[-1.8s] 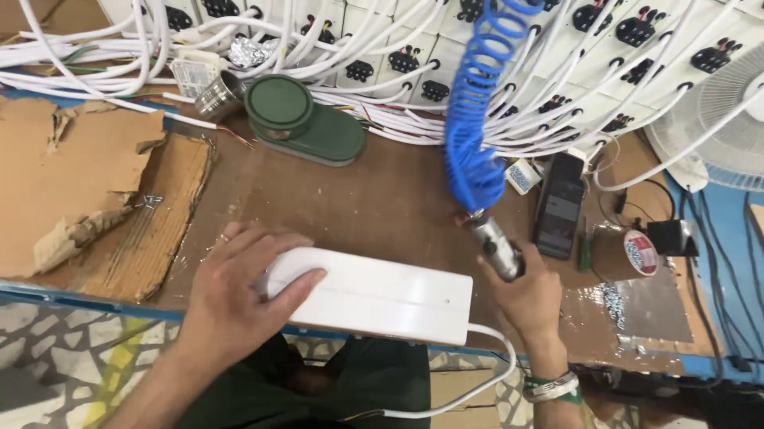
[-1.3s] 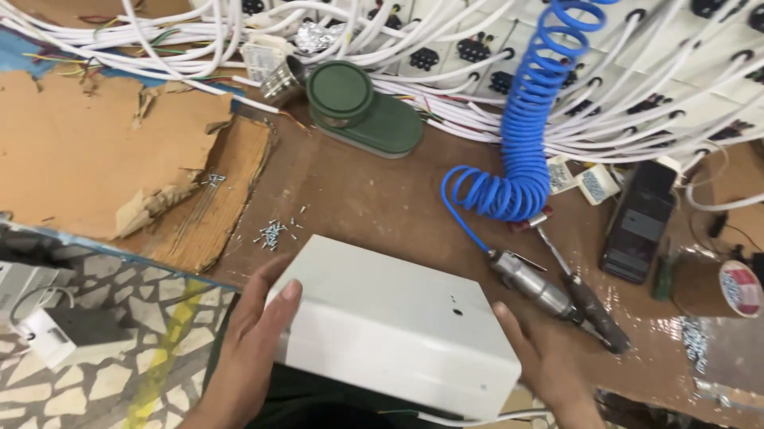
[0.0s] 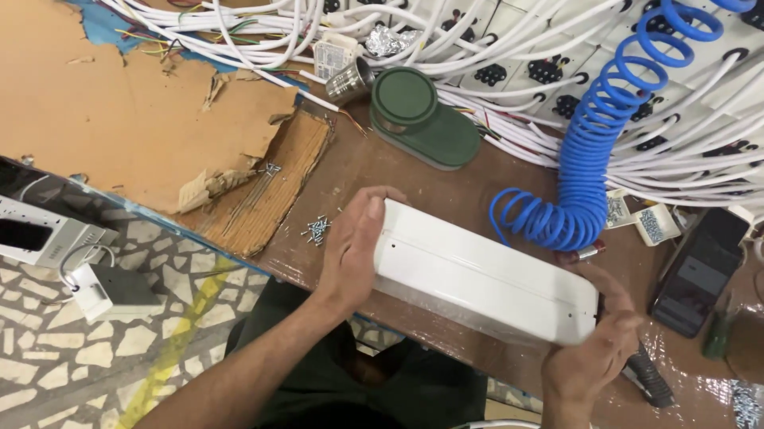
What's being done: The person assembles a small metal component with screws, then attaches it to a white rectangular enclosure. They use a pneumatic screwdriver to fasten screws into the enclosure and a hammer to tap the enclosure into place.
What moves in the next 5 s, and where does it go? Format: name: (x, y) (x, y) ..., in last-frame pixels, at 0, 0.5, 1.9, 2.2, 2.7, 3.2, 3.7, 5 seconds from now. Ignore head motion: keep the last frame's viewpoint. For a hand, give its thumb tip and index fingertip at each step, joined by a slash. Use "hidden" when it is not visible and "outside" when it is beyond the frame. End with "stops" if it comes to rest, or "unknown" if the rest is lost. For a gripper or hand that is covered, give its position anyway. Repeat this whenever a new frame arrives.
white rectangular enclosure: (483, 274) (491, 275) (490, 280) (484, 275) (478, 274) (479, 278) (512, 283) (506, 277)
red-tipped hammer: (627, 346) (627, 346) (627, 305) (690, 297) (403, 343) (408, 339) (513, 389) hidden
left hand: (377, 201)/(399, 202) (378, 194)/(404, 208) (377, 194)/(402, 201) (359, 189)/(394, 196) (350, 186)/(392, 197) (354, 193)/(392, 203) (485, 272)/(468, 217) (473, 268)/(443, 218)
right hand: (638, 318)/(584, 276) (641, 311)/(612, 305) (617, 312)/(634, 312) (674, 324)/(679, 330) (403, 373)/(389, 381) (406, 362)/(386, 381) (487, 407)/(446, 416) unknown

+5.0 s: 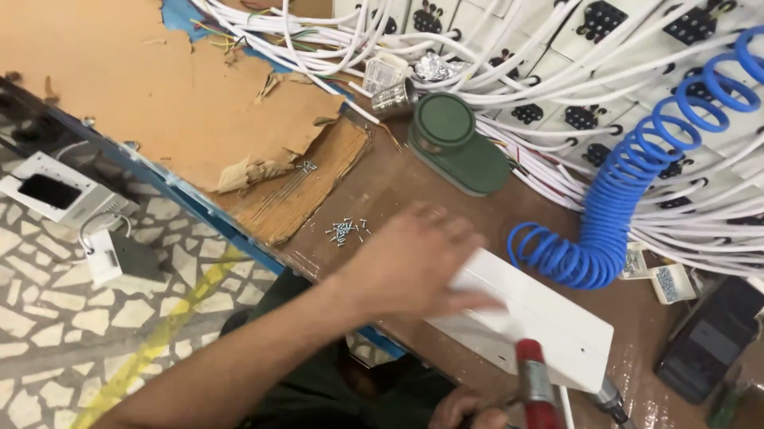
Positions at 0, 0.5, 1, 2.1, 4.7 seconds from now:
white rectangular enclosure: (519, 316) (484, 294) (478, 289) (489, 299) (439, 288)
red-tipped hammer: hidden (442, 357) (646, 324) (466, 180) (564, 300)
left hand: (489, 302)/(466, 248) (392, 187)/(422, 201) (506, 317)/(474, 255) (497, 358)/(482, 265) (363, 326)/(375, 315)

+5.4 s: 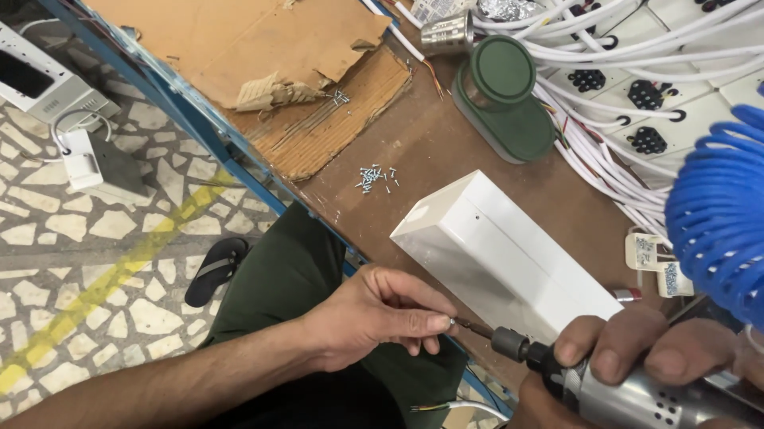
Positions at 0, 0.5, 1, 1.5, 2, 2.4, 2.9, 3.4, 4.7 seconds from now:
pneumatic screwdriver with blue coiled hose: (651, 399) (654, 390) (661, 316) (670, 218) (667, 213) (670, 221) (665, 203) (667, 203) (659, 181)
small screw: (454, 321) (457, 318) (487, 235) (476, 214) (478, 221) (480, 222) (481, 223) (484, 223) hidden
left hand: (434, 319)/(449, 314) (441, 320)/(451, 314) (484, 248)/(492, 191) (482, 224)/(474, 165) (483, 232)/(473, 169) (487, 234)/(475, 170) (487, 234)/(476, 173) (488, 235)/(480, 170) (494, 239)/(484, 185)
right hand: (730, 389)/(673, 371) (712, 403)/(636, 370) unknown

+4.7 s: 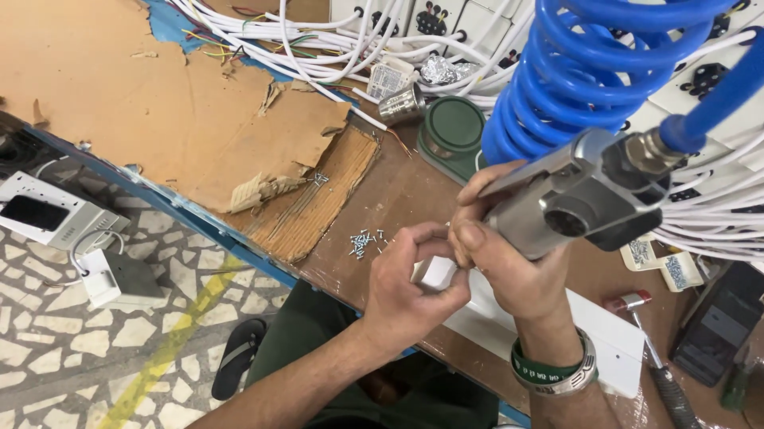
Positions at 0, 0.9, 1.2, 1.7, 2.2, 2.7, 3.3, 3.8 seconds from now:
pneumatic screwdriver with blue coiled hose: (561, 200) (568, 210) (575, 207) (575, 214) (574, 212) (583, 212) (572, 215) (578, 216)
right hand: (462, 226)/(473, 190) (464, 236)/(475, 197) (468, 237)/(477, 196) (470, 236)/(488, 202) (470, 238)/(482, 203) (478, 241)/(488, 202) (466, 242)/(477, 201) (473, 244)/(483, 204)

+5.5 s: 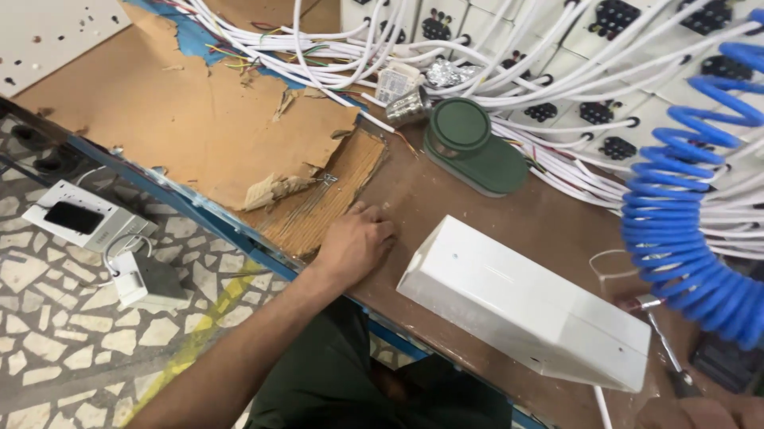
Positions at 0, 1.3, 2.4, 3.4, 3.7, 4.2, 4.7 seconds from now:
white rectangular enclosure: (525, 304) (525, 304) (525, 304) (525, 304) (525, 304) (495, 282) (492, 280)
small screw: hidden outside outside (604, 356) (606, 346) hidden hidden
left hand: (390, 240)/(392, 234) (532, 424)/(544, 418) outside/(567, 415) (601, 374)/(635, 308) (596, 361)/(626, 293) (593, 359)/(623, 290) (590, 360)/(619, 288)

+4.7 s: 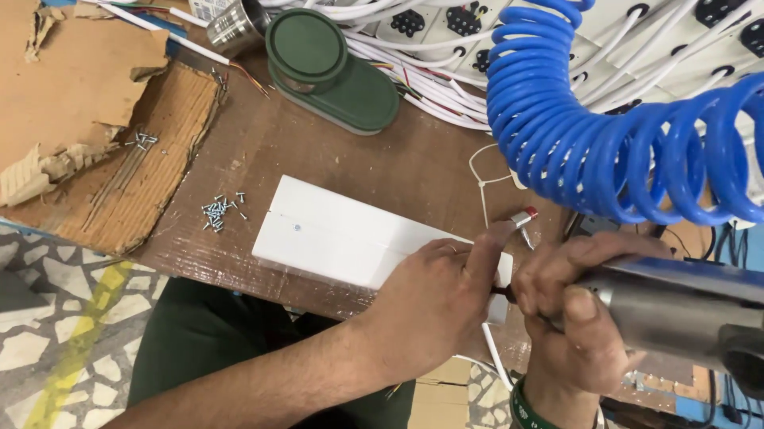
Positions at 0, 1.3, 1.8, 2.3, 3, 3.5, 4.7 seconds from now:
pneumatic screwdriver with blue coiled hose: (663, 312) (667, 305) (665, 322) (661, 282) (709, 359) (689, 244) (679, 234)
left hand: (481, 302)/(501, 223) (492, 306)/(478, 292) (492, 305)/(481, 291) (489, 300)/(479, 291) (484, 318)/(484, 278) (475, 299)/(475, 283) (487, 294)/(480, 278)
right hand: (580, 303)/(583, 249) (579, 297)/(588, 244) (578, 310)/(600, 240) (548, 275)/(563, 224) (727, 344)/(705, 296) (600, 235)/(616, 187) (585, 289)/(554, 229)

